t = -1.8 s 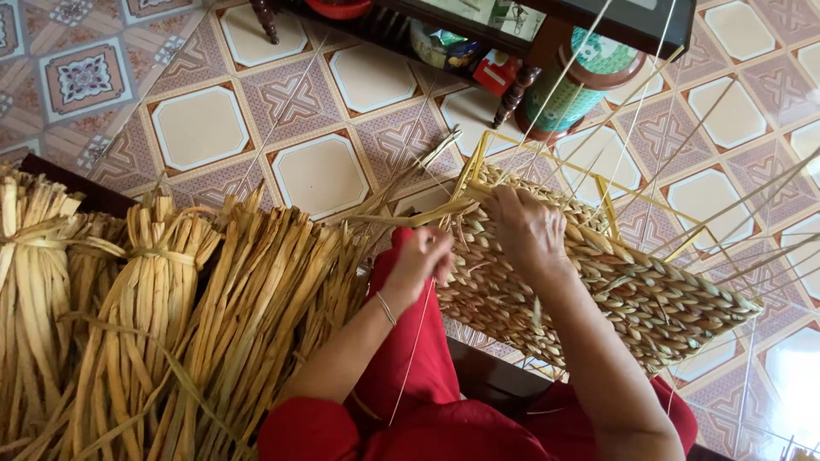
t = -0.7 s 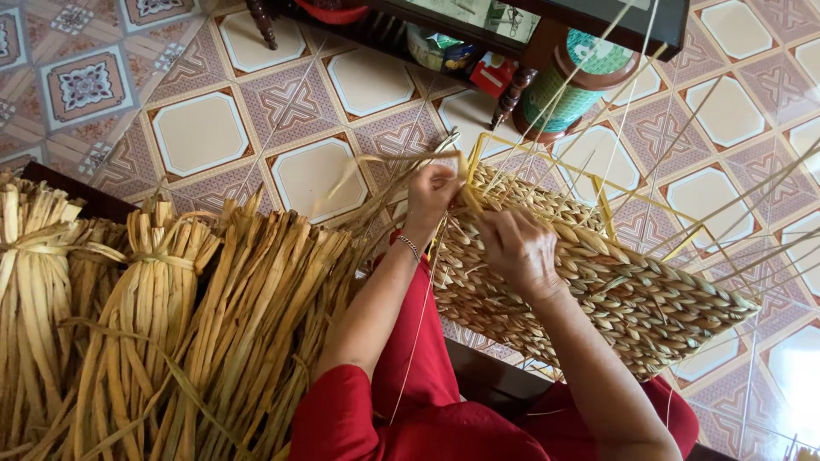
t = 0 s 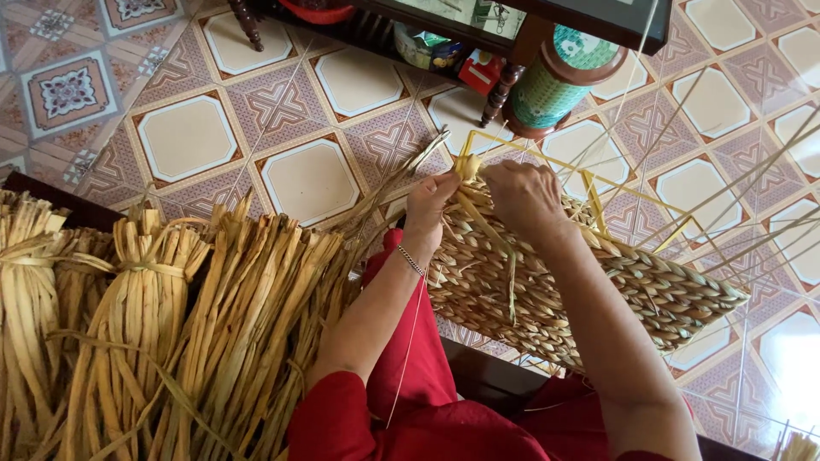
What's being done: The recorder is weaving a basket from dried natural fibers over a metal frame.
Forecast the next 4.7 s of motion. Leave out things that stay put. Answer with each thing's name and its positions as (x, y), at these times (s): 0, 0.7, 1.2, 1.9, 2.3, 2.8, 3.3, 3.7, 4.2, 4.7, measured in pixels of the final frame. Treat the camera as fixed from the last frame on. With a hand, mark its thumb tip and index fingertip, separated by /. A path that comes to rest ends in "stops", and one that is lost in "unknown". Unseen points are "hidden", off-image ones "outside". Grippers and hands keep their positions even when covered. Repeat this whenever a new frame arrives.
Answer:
long dried fiber strand: (466, 168) (465, 170) (462, 156) (506, 188) (499, 199) (496, 213) (493, 214) (496, 210) (491, 199) (473, 193)
left hand: (455, 180)/(456, 183) (472, 179)/(460, 162) (462, 169)/(468, 162) (503, 186)/(508, 183) (487, 207)/(496, 202) (489, 218)/(483, 209) (478, 218)/(487, 207) (485, 208)/(481, 208) (485, 193)/(480, 195) (466, 200)/(458, 187)
right hand: (498, 176)/(490, 178) (491, 160)/(472, 157) (505, 217)/(512, 208) (499, 247)/(505, 219) (507, 250)/(505, 221) (510, 248)/(506, 225) (511, 245)/(508, 225) (511, 234)/(515, 223) (496, 203)/(498, 195) (488, 210)/(493, 214)

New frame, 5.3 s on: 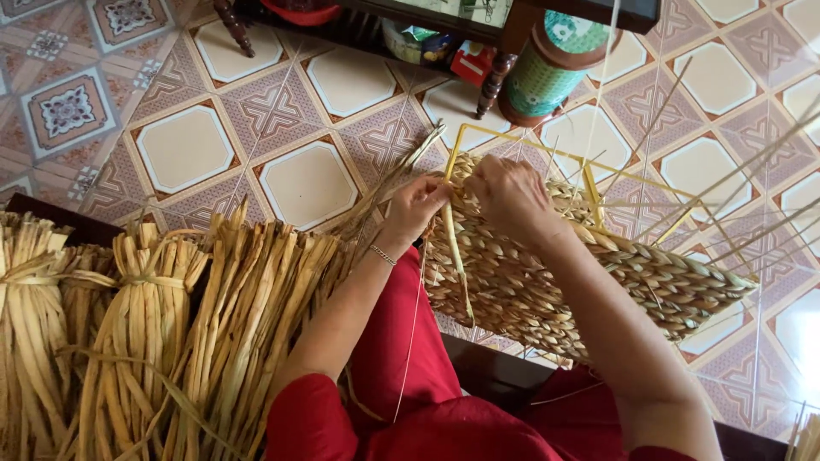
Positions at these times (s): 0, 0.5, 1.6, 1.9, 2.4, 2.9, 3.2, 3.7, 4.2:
woven basket on yellow metal frame: (577, 264) (575, 265) (576, 261) (577, 263) (579, 266) (576, 265) (572, 268) (571, 265) (551, 264)
long dried fiber strand: (452, 190) (451, 190) (468, 196) (439, 163) (402, 183) (348, 195) (387, 249) (351, 200) (382, 233)
left hand: (449, 192)/(452, 188) (456, 191)/(446, 174) (466, 219)/(465, 185) (430, 162)/(430, 163) (383, 158)/(382, 156) (399, 207)/(387, 135) (451, 181)/(440, 172) (437, 168)/(435, 172) (451, 172)/(449, 174)
right hand: (470, 175)/(483, 184) (467, 178)/(474, 182) (498, 225)/(495, 212) (495, 217)/(498, 215) (500, 216)/(501, 214) (496, 206)/(500, 212) (486, 213)/(500, 213) (473, 171)/(487, 168) (505, 171)/(519, 144)

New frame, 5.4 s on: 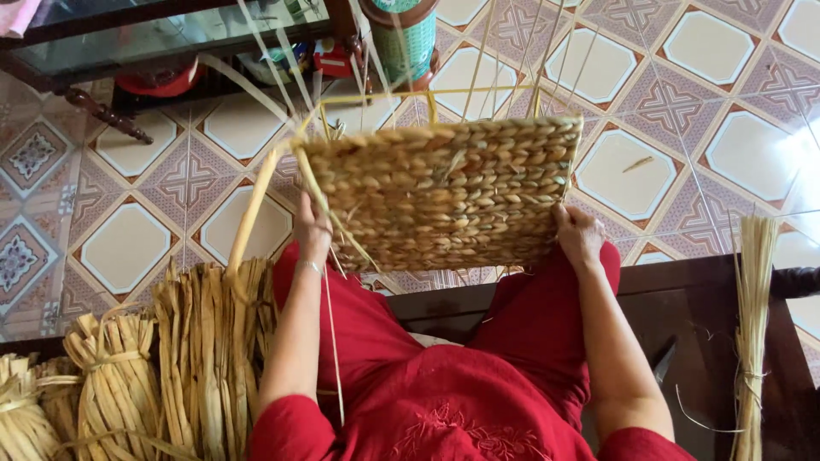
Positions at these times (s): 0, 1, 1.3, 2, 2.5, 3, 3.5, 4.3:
woven basket on yellow metal frame: (442, 192) (430, 194) (429, 200) (415, 205) (402, 191) (429, 195) (441, 195) (438, 197)
black scissors: (662, 366) (662, 366) (662, 366) (662, 366) (641, 399) (649, 412) (611, 317) (519, 273)
left hand: (321, 196)/(319, 187) (315, 186)/(308, 177) (319, 188)/(314, 181) (310, 219)/(306, 204) (302, 218)/(290, 203) (325, 224)/(310, 207) (423, 242)/(424, 236) (436, 240)/(436, 237)
right hand: (555, 205)/(561, 216) (566, 197)/(558, 206) (558, 208)/(550, 212) (547, 223)/(548, 222) (611, 412)/(630, 418) (619, 437)/(662, 423) (601, 340)/(620, 319) (520, 298)/(517, 261)

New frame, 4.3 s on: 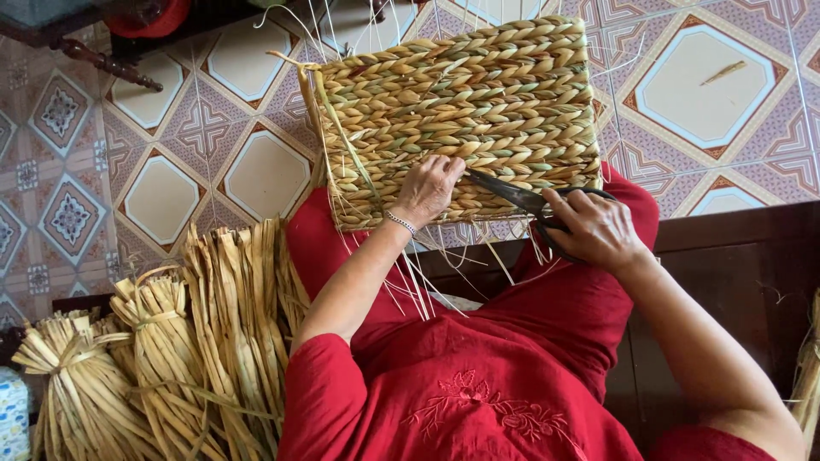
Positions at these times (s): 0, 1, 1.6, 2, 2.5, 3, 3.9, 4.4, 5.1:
black scissors: (536, 205) (539, 205) (570, 200) (564, 201) (542, 199) (553, 200) (571, 178) (550, 166) (565, 153)
left hand: (457, 171)/(457, 168) (451, 172)/(448, 174) (469, 165)/(467, 159) (481, 156)/(480, 159) (482, 156)/(478, 156) (472, 143)/(469, 147) (445, 251)/(461, 279) (392, 227)/(400, 235) (454, 239)/(478, 242)
right hand: (549, 230)/(545, 189) (552, 230)/(550, 187) (581, 233)/(584, 186) (572, 230)/(575, 187) (552, 228)/(554, 186) (564, 227)/(566, 189) (584, 206)/(592, 170) (569, 198)/(575, 158) (575, 186)/(580, 146)

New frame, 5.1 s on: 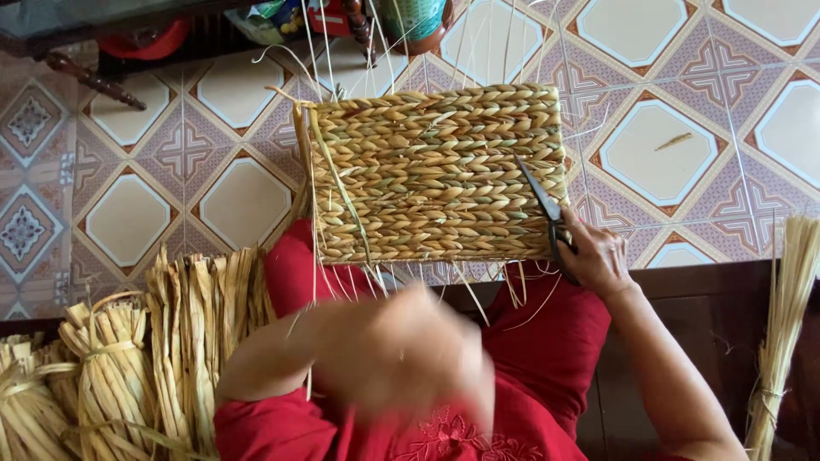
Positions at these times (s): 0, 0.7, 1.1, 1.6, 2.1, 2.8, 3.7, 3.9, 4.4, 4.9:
woven basket on yellow metal frame: (436, 173) (433, 192) (434, 191) (431, 199) (434, 202) (435, 201) (438, 207) stops
black scissors: (553, 215) (527, 215) (511, 208) (542, 204) (519, 188) (515, 188) (506, 174) (507, 178) (500, 178) (498, 173)
left hand: (462, 300)/(485, 305) (477, 163)/(476, 164) (474, 158)/(471, 159) (477, 146)/(480, 141) (487, 133)/(484, 133) (480, 127)/(478, 129) (444, 144)/(431, 142) (444, 140)/(436, 146) (439, 129)/(438, 137) (438, 132)/(435, 129)
right hand: (557, 242)/(564, 207) (537, 243)/(545, 206) (519, 235)/(525, 198) (545, 235)/(560, 198) (522, 220)/(537, 183) (520, 219)/(533, 179) (515, 203)/(521, 164) (519, 205)/(521, 166) (507, 202)/(513, 171) (507, 200)/(514, 163)

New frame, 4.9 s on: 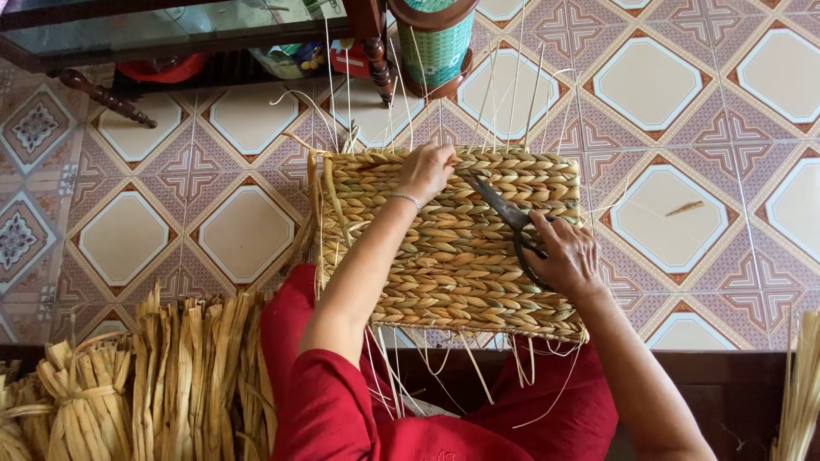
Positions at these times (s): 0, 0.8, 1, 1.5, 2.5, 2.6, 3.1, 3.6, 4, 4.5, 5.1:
woven basket on yellow metal frame: (448, 241) (453, 240) (452, 240) (452, 241) (454, 239) (457, 238) (462, 239) (463, 241) (463, 237) (463, 224) (458, 218)
black scissors: (515, 219) (509, 228) (503, 228) (499, 228) (506, 222) (503, 230) (487, 227) (463, 214) (461, 216) (439, 239) (429, 234)
left hand: (453, 164)/(450, 160) (445, 181)/(441, 184) (446, 182)/(440, 184) (432, 173)/(429, 173) (373, 152)/(378, 153) (367, 151)/(370, 151) (428, 183)/(424, 183) (416, 173)/(415, 178) (394, 166)/(393, 171) (368, 218)/(356, 224) (352, 202)/(351, 210)
right hand: (521, 247)/(533, 212) (521, 255)/(526, 218) (516, 253)/(518, 217) (512, 254)/(516, 217) (513, 249)/(520, 215) (514, 258)/(518, 219) (502, 253)/(503, 218) (475, 239)/(473, 203) (471, 238)/(472, 206) (457, 261)/(447, 225) (446, 257)/(437, 222)

